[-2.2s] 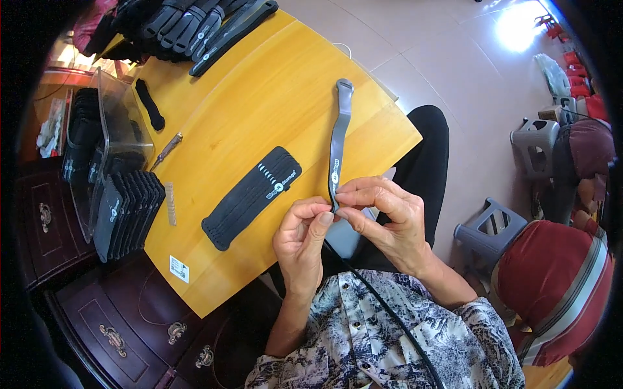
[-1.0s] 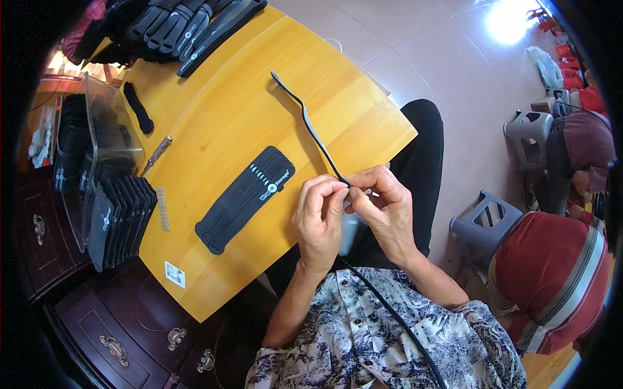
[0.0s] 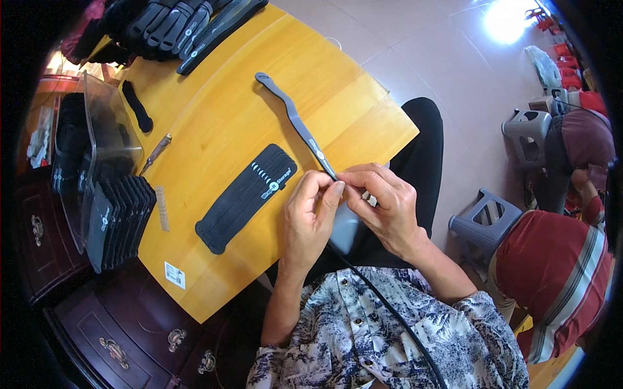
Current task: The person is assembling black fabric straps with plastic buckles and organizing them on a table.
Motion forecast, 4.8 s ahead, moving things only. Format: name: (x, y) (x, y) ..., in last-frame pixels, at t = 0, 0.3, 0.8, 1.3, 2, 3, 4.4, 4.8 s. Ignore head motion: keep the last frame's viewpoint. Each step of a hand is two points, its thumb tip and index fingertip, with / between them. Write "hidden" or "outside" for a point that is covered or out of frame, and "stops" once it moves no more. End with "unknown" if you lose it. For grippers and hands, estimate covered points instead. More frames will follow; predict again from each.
black fabric strap with logo: (298, 124) (299, 119) (300, 112) (280, 120) (306, 129) (315, 156) outside outside
black fabric strap with logo: (298, 124) (298, 119) (300, 112) (281, 120) (307, 127) (316, 154) (280, 90) (291, 106)
left hand: (339, 185)/(333, 186) (335, 182)/(328, 186) (327, 175)/(328, 182) (324, 176)/(321, 188) (340, 187)/(335, 199) (348, 192)/(348, 205) (250, 180)/(244, 189) (234, 155)/(227, 162)
right hand: (348, 190)/(348, 177) (344, 187)/(342, 174) (340, 182)/(337, 170) (333, 174)/(334, 169) (352, 183)/(357, 180) (374, 139)/(365, 139) outside outside

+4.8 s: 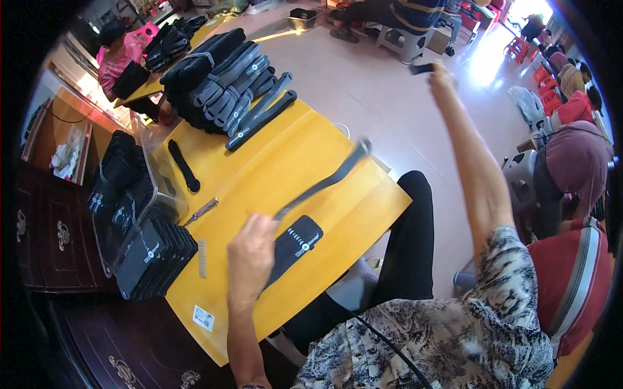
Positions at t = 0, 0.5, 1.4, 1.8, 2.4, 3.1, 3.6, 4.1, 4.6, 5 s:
black fabric strap with logo: (422, 68) (425, 132) (333, 278) (308, 285) (298, 277) (295, 272) stops
black fabric strap with logo: (321, 185) (262, 182) (257, 187) stops
left hand: (282, 217)/(275, 223) (237, 217)/(228, 224) (297, 309)/(301, 297) (273, 313)/(269, 306) (262, 309)/(259, 303) (260, 301)/(256, 303) (261, 300)/(256, 303) (262, 299)/(257, 303) (258, 301)/(252, 305) (257, 301)/(251, 304)
right hand: (437, 58)/(435, 63) (460, 105)/(455, 106) (371, 243)/(355, 231) (351, 258)/(351, 247) (347, 241)/(349, 238) (344, 233)/(348, 233) (341, 232)/(347, 233) (341, 231)/(347, 232) (334, 237)/(340, 238) (332, 235)/(339, 236)

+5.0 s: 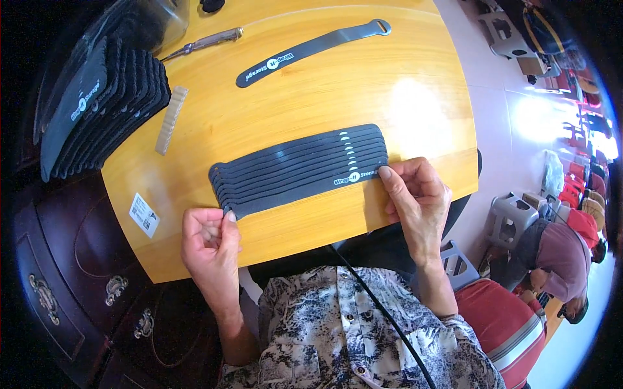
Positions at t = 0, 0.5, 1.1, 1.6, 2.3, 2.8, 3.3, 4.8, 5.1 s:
black fabric strap with logo: (312, 47) (312, 47) (312, 47) (312, 47) (387, 72) (388, 222) (355, 229) (308, 200) (308, 198)
left hand: (230, 214)/(221, 218) (228, 211)/(218, 213) (221, 215)/(239, 215) (222, 201)/(249, 197) (203, 215)/(201, 203) (313, 273)/(302, 238) (284, 261)/(281, 245) (237, 223)/(231, 222) (238, 220)/(231, 224)
right hand: (386, 171)/(391, 177) (384, 163)/(392, 170) (373, 181)/(377, 191) (339, 164)/(351, 186) (407, 94)/(411, 90) (400, 211)/(395, 202) (365, 221)/(360, 210) (397, 184)/(400, 184) (398, 183)/(399, 184)

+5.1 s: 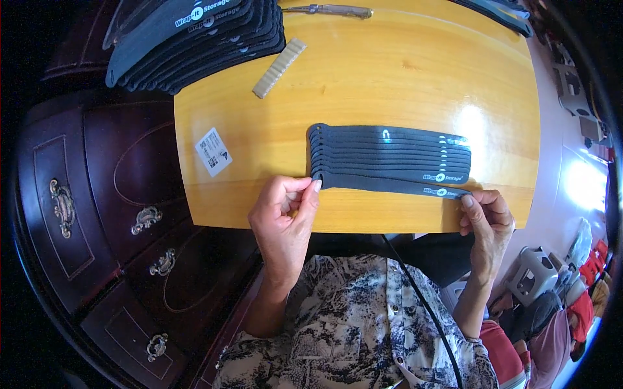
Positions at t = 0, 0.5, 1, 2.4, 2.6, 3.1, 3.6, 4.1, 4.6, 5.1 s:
small tan ridged strip: (278, 68) (278, 68) (278, 68) (278, 68) (278, 68) (278, 68) (279, 70) (298, 145) (298, 152) (302, 158)
left hand: (316, 185)/(308, 186) (317, 183)/(307, 187) (319, 184)/(308, 186) (311, 176)/(301, 178) (318, 189)/(327, 195) (331, 164)/(353, 170) (258, 108)/(261, 94) (295, 167)/(292, 145) (297, 174)/(298, 152) (310, 186)/(306, 163)
right hand: (469, 197)/(468, 199) (467, 192)/(468, 195) (468, 190)/(468, 194) (468, 178)/(476, 185) (443, 198)/(440, 206) (446, 161)/(433, 179) (423, 189)/(424, 182) unknown

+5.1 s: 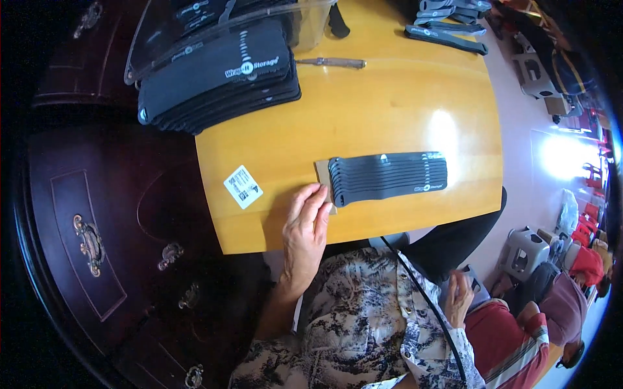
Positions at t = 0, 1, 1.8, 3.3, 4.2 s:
sheet of overlapping black straps: (388, 176) (388, 176) (388, 176) (388, 176) (403, 173)
small tan ridged strip: (325, 185) (340, 109) stops
left hand: (331, 207)/(328, 189) (391, 214)/(393, 178) (392, 189)/(388, 149) (384, 164)/(375, 128) (398, 187)/(398, 145)
right hand: (451, 281)/(450, 275) (440, 291)/(438, 291) (404, 192)/(410, 156) (417, 167)/(421, 134) (420, 182)/(434, 152)

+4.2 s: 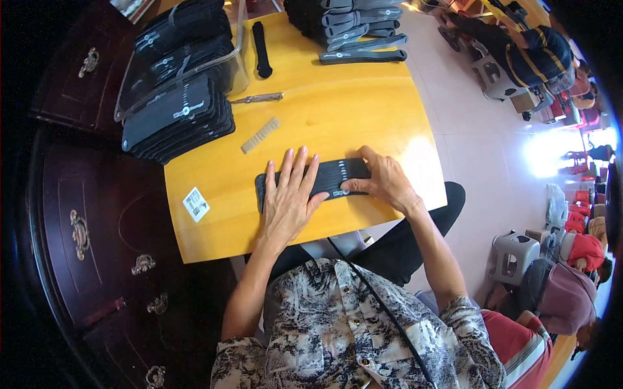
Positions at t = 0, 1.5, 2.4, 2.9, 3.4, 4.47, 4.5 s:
sheet of overlapping black straps: (323, 181) (286, 210) (246, 226) (220, 203) (171, 179) (153, 115) (153, 115)
left hand: (325, 195)/(315, 157) (214, 213)/(233, 200) (185, 229)/(211, 220) (180, 224)/(187, 220) (146, 194)/(138, 174) (129, 131)/(123, 127) (129, 131)/(122, 127)
right hand: (343, 187)/(357, 158) (335, 210)/(342, 195) (307, 191)/(310, 196) (286, 179)/(286, 176) (245, 175)/(207, 157) (209, 107)/(189, 95) (209, 106)/(190, 94)

